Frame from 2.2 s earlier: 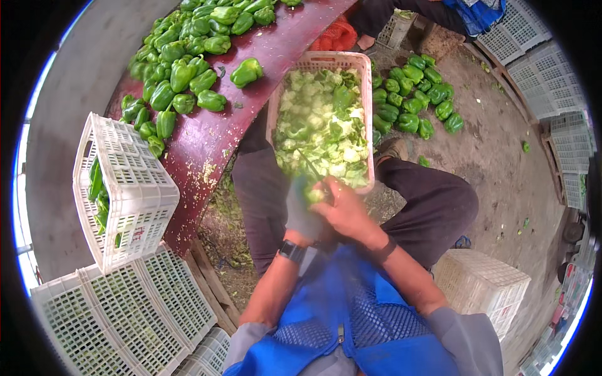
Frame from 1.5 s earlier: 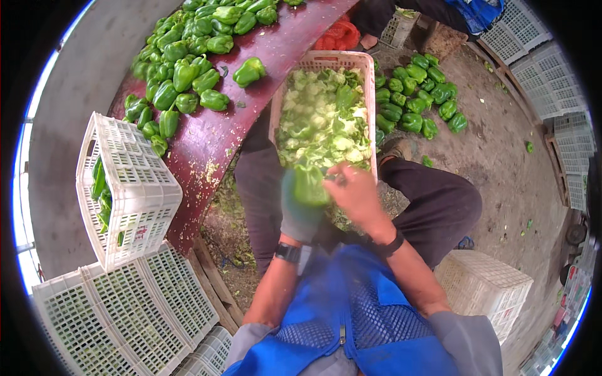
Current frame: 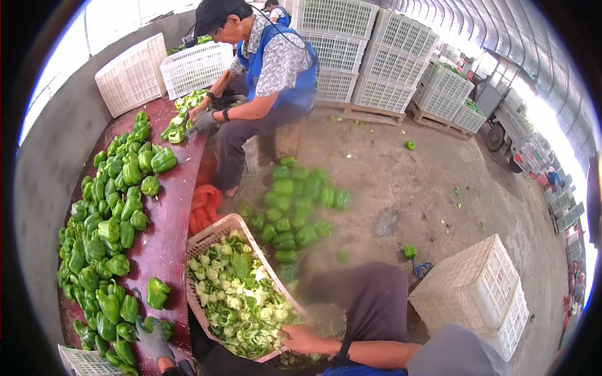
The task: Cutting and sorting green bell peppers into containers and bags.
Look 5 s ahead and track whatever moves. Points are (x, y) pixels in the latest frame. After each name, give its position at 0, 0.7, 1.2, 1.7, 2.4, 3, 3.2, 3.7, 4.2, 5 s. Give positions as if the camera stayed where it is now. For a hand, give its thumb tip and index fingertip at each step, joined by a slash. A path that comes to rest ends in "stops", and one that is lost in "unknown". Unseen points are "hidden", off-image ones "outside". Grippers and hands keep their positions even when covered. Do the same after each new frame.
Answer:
green bell pepper: (158, 328) (244, 336) (261, 339) (263, 345) (266, 346) (272, 352) (272, 362) (268, 360) (268, 354) hidden
left hand: (152, 323)/(138, 318) (229, 344)/(234, 334) (265, 344)/(251, 334) (263, 352)/(262, 342) (263, 350)/(263, 337) (273, 354)/(267, 343) (263, 359)/(266, 345) (272, 359)/(259, 346) (278, 352)/(264, 344) unknown
right hand: (285, 340)/(280, 334) (275, 354)/(262, 335) (283, 356)/(269, 330) (280, 348)/(273, 336) (272, 347)/(278, 338) (282, 353)/(283, 346) (283, 355)/(282, 352) (278, 361)/(279, 355) (279, 362)/(282, 359) (270, 324)/(268, 319)

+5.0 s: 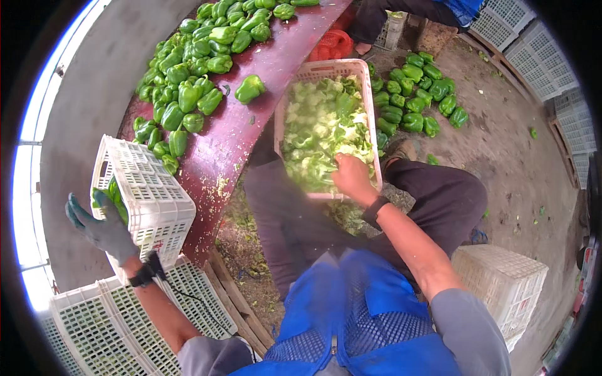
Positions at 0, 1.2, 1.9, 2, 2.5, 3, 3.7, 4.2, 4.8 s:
small knife: hidden (296, 190) (324, 179) (327, 178) (342, 172) (342, 176) (328, 175) (326, 180) (325, 185)
green bell pepper half: hidden (314, 204) (313, 198) (308, 202) (102, 199) hidden hidden hidden hidden
green bell pepper: (249, 89) (249, 89) (249, 89) (249, 89) (249, 89) (254, 88) (299, 162) (326, 181) (311, 186)
left hand: (98, 193)/(76, 193) (322, 215)/(322, 197) (328, 207)/(323, 193) (320, 200)/(313, 187) (112, 185)/(84, 184) (266, 88)/(261, 62) (277, 155)/(289, 148) (312, 174)/(314, 164) (315, 184)/(311, 179)
right hand: (339, 170)/(340, 166) (324, 197)/(325, 190) (319, 203)/(323, 201) (321, 201)/(322, 203) (347, 193)/(347, 180) (344, 196)/(349, 193) (326, 188)/(330, 171) (333, 201)/(340, 176) (329, 198)/(329, 175)

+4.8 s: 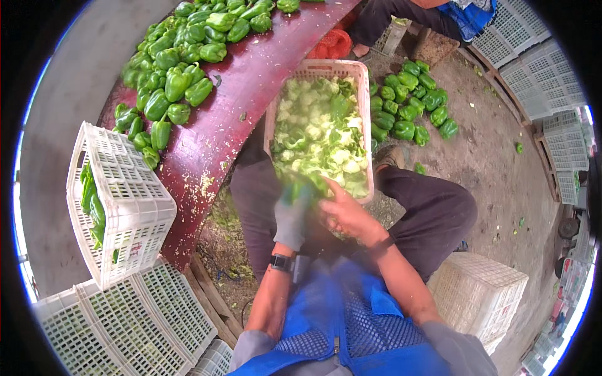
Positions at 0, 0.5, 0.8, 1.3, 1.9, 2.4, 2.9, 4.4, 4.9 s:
small knife: (316, 191) (318, 167) (323, 167) (331, 168) (342, 169) (324, 176) hidden (342, 154) (315, 179)
green bell pepper: (301, 191) (305, 199) (304, 206) (306, 205) (309, 207) (294, 195) (74, 190) hidden hidden
left hand: (307, 189)/(301, 183) (300, 200)/(303, 185) (302, 213)/(305, 190) (307, 206)/(307, 189) (306, 204)/(306, 195) (304, 198)/(294, 181) (84, 182)/(54, 179) (305, 192)/(311, 177) (312, 198)/(318, 184)
right hand: (320, 205)/(321, 180) (327, 178)/(326, 178) (317, 174)/(320, 173) (315, 213)/(313, 207) (323, 192)/(326, 193) (320, 178)/(325, 172) (314, 175)/(314, 163) (334, 179)/(344, 163) (316, 199)/(322, 201)

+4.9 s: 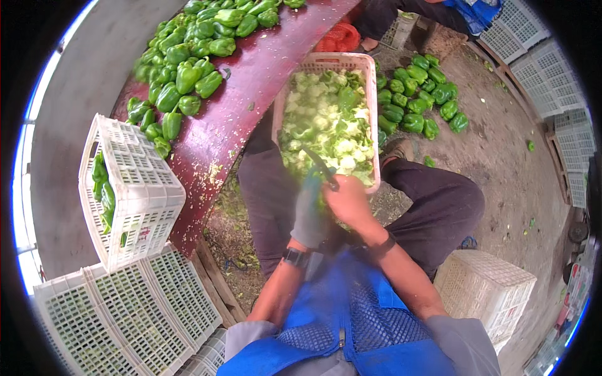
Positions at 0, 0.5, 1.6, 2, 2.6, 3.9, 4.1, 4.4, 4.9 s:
small knife: (322, 167) (341, 161) (332, 183) (328, 176) (334, 122) (338, 183) (341, 190) hidden hidden
green bell pepper half: (315, 188) (225, 175) hidden hidden hidden hidden hidden hidden hidden
large green bell pepper: (168, 97) (168, 97) (166, 107) (210, 89) (290, 116) (322, 176) stops
small round green bell pepper: (189, 105) (189, 105) (189, 105) (210, 121) (226, 121) stops
oblong green bell pepper: (209, 84) (209, 84) (209, 84) (239, 82) (329, 89) stops
long-stemmed green bell pepper: (187, 77) (187, 77) (187, 77) (230, 62) (267, 65) stops
left hand: (319, 186)/(325, 173) (232, 167)/(217, 153) (171, 99)/(159, 100) (220, 92)/(204, 84) (301, 122)/(265, 102) (318, 175)/(320, 168) (318, 172)/(323, 168) (321, 171)/(320, 168) (321, 182)/(318, 170)
right hand: (323, 187)/(328, 190) (344, 179)/(346, 177) (334, 194)/(336, 187) (334, 190)/(336, 184) (323, 139)/(321, 138) (339, 195)/(345, 195) (339, 195)/(343, 194) (336, 198)/(343, 195) (334, 201)/(341, 206)

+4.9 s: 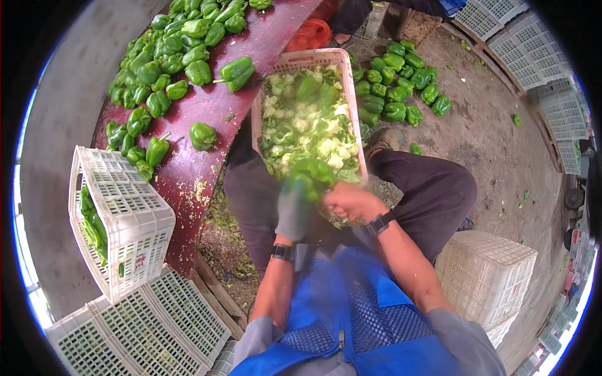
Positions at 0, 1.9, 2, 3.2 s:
large green bell pepper: (311, 180) (312, 207) (313, 207) (276, 200)
left hand: (308, 185)/(303, 172) (338, 222)/(319, 186) (336, 220)/(318, 187) (250, 199)/(276, 178)
right hand: (324, 202)/(331, 206) (316, 199)/(318, 192) (316, 198)/(318, 193) (304, 175)/(313, 166)

